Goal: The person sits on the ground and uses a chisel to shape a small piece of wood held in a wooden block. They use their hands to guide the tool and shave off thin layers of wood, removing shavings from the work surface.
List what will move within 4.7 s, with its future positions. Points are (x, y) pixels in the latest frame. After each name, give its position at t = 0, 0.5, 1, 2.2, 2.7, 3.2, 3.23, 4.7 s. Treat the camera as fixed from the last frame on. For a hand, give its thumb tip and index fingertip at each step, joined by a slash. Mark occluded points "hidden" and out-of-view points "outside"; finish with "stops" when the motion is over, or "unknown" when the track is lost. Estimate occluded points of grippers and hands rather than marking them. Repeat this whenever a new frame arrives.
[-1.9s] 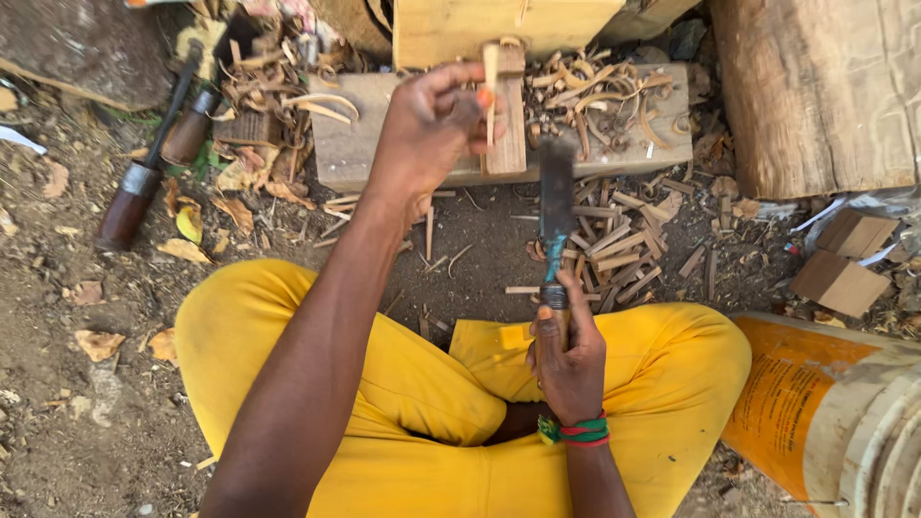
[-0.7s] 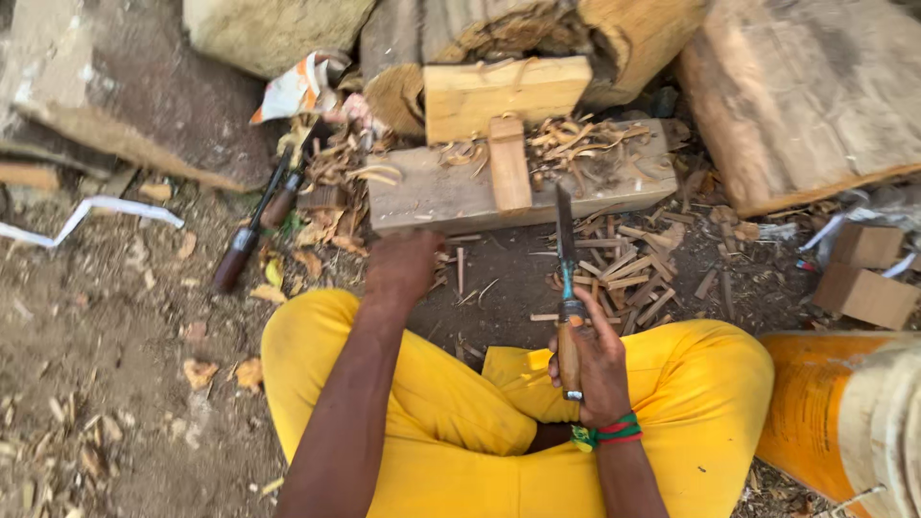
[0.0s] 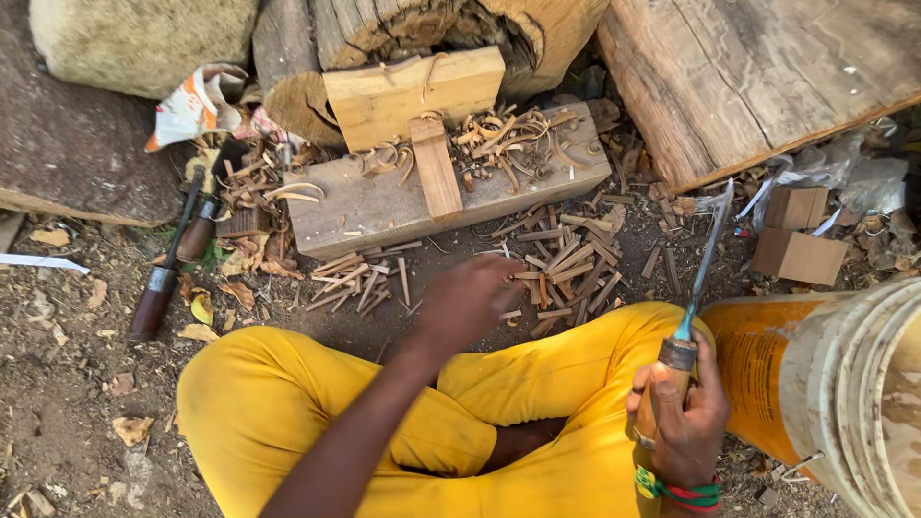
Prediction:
wide chisel with teal neck and wooden handle: (686, 319) (645, 300) (619, 285) (522, 286) (519, 283) (516, 284) (515, 285) (499, 281)
small rectangular wooden stick: hidden (550, 243) (462, 241) (426, 196) (420, 163) (423, 161) (423, 162) (413, 158)
left hand: (523, 286)/(520, 264) (519, 271)/(532, 238) (457, 245)/(473, 225) (425, 212)/(436, 182) (416, 212)/(428, 188) (424, 207)/(425, 187) (424, 205)/(425, 187) (413, 200)/(427, 174)
right hand: (662, 363)/(677, 326) (623, 351)/(643, 312) (602, 339)/(617, 303) (519, 332)/(529, 297) (516, 330)/(529, 295) (512, 330)/(527, 294) (512, 330)/(527, 294) (498, 331)/(513, 294)

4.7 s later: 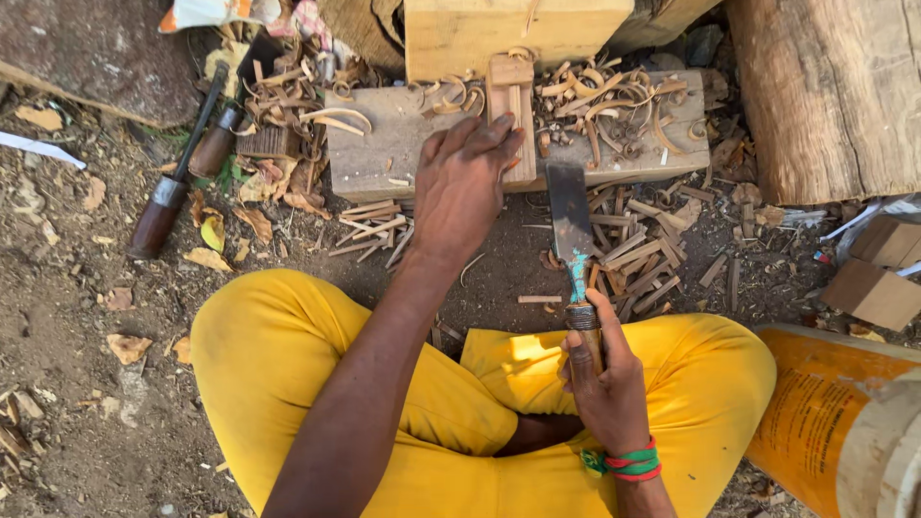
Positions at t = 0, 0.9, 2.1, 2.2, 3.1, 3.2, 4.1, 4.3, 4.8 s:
wide chisel with teal neck and wooden handle: (577, 276) (530, 285) (525, 261) (521, 260) (512, 211) (519, 216) (572, 270) (566, 265) (565, 266)
left hand: (495, 162)/(519, 132) (495, 185)/(515, 132) (528, 217)/(525, 190) (529, 217)/(528, 185) (508, 193)/(518, 153) (456, 193)/(487, 157) (522, 173)/(517, 137) (513, 169)/(524, 142) (500, 172)/(519, 156)
right hand: (568, 335)/(587, 294) (519, 346)/(541, 300) (518, 328)/(538, 280) (515, 317)/(535, 268) (502, 263)/(515, 223) (509, 270)/(528, 225) (547, 325)/(572, 289) stops

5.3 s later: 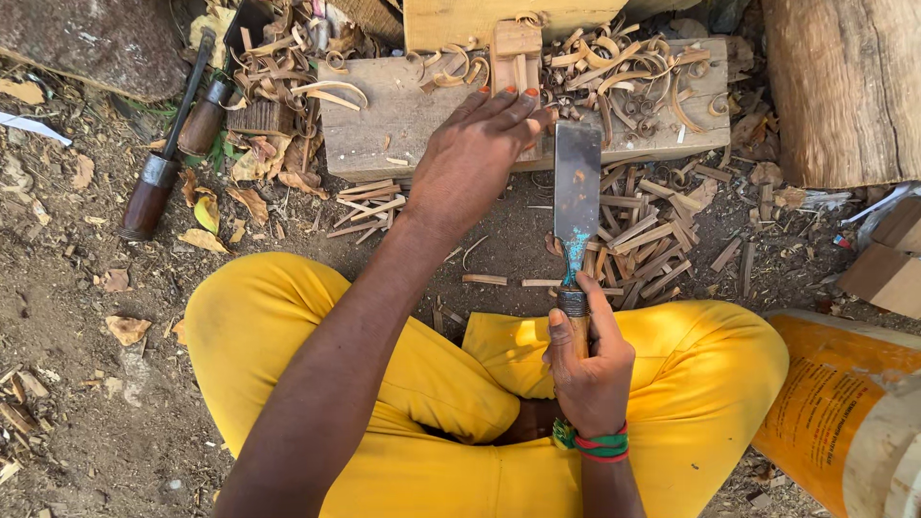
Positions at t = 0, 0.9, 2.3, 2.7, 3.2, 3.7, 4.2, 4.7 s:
wide chisel with teal neck and wooden handle: (574, 256) (549, 269) (552, 262) (548, 248) (523, 144) (536, 188) (535, 182) (611, 258)
left hand: (498, 150)/(545, 115) (507, 148)/(541, 81) (502, 162)/(551, 111) (543, 234)/(538, 207) (521, 114)/(526, 86) (537, 182)/(544, 141) (440, 93)/(469, 70) (494, 143)/(531, 111)
right hand: (552, 314)/(576, 276) (539, 330)/(559, 290) (540, 322)/(558, 278) (538, 313)/(557, 270) (516, 208)/(529, 165) (528, 239)/(538, 201) (524, 244)/(543, 196) (591, 309)/(611, 269)

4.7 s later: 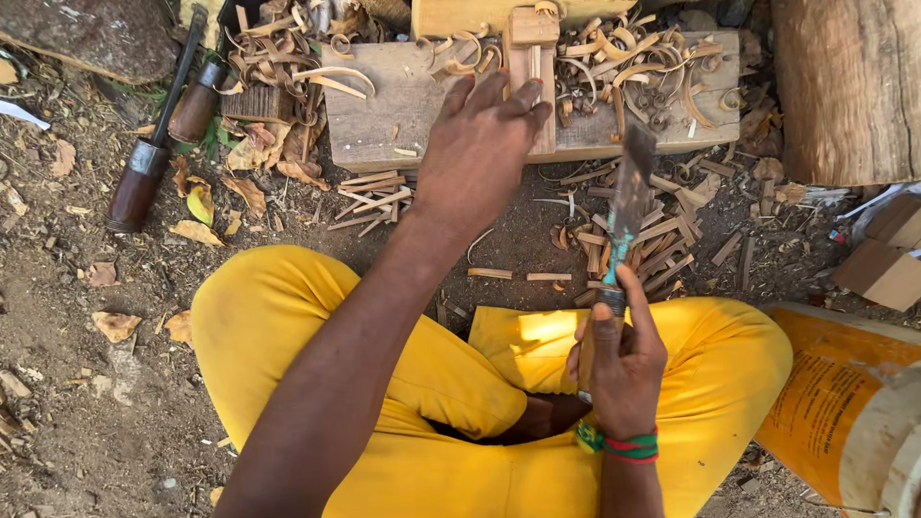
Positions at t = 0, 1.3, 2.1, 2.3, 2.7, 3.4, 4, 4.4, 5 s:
wide chisel with teal neck and wooden handle: (617, 256) (544, 196) (621, 234) (627, 251) (593, 237) (575, 246) (546, 264) stops
left hand: (502, 140)/(540, 108) (512, 146)/(519, 127) (514, 126)/(534, 87) (512, 144)/(549, 112) (509, 145)/(545, 118) (497, 136)/(549, 72) (495, 143)/(548, 80) stops
right hand: (598, 307)/(615, 267) (527, 259)/(547, 213) (598, 274)/(614, 234) (606, 298)/(622, 258) (579, 292)/(594, 254) (557, 314)/(584, 265) (534, 328)/(557, 284) stops

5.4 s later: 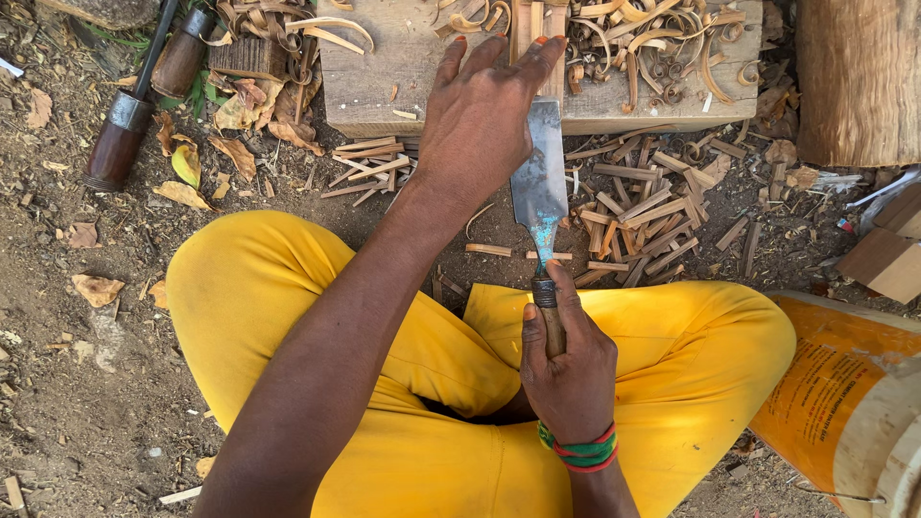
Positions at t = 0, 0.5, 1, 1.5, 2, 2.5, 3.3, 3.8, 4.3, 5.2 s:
wide chisel with teal neck and wooden handle: (543, 237) (544, 238) (556, 232) (558, 226) (535, 221) (535, 161) (617, 236) (586, 228) (572, 231) (551, 225)
left hand: (504, 111)/(552, 40) (504, 114)/(552, 39) (504, 109)/(548, 39) (517, 101)/(558, 35) (541, 186)/(543, 153) (537, 129)/(540, 117) (525, 83)/(532, 24) (520, 101)/(550, 52) (520, 93)/(545, 50) (497, 101)/(539, 39)
right hand: (528, 305)/(551, 262) (531, 303)/(556, 258) (549, 294)/(565, 254) (552, 301)/(569, 254) (525, 287)/(555, 236) (520, 227)/(539, 193) (586, 296)/(613, 252) (558, 293)/(583, 250) (550, 301)/(576, 254) (535, 295)/(559, 250)

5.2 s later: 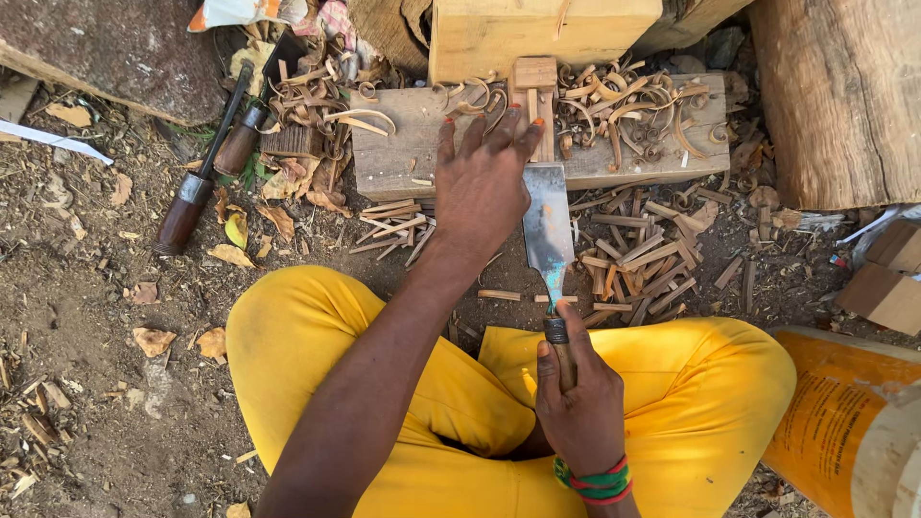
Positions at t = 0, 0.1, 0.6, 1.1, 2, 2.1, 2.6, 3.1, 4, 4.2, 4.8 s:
wide chisel with teal neck and wooden handle: (553, 282) (552, 284) (550, 277) (548, 254) (623, 281) (620, 299) (571, 288) (561, 278) (546, 217) (538, 186) (614, 286)
left hand: (500, 179)/(532, 129) (500, 177)/(533, 128) (499, 175)/(532, 127) (545, 216)/(545, 179) (482, 159)/(509, 128) (494, 155)/(521, 125) (514, 168)/(538, 141) (504, 166)/(540, 139) (532, 188)/(539, 140) (534, 191)/(540, 144) (524, 182)/(551, 161)
right hand: (542, 346)/(561, 304) (542, 346)/(561, 304) (538, 345)/(559, 295) (535, 313)/(555, 265) (600, 330)/(613, 284) (594, 349)/(612, 305) (557, 350)/(577, 310) (551, 341)/(568, 301) (534, 272)/(553, 227) (522, 249)/(538, 203) (596, 343)/(613, 306)

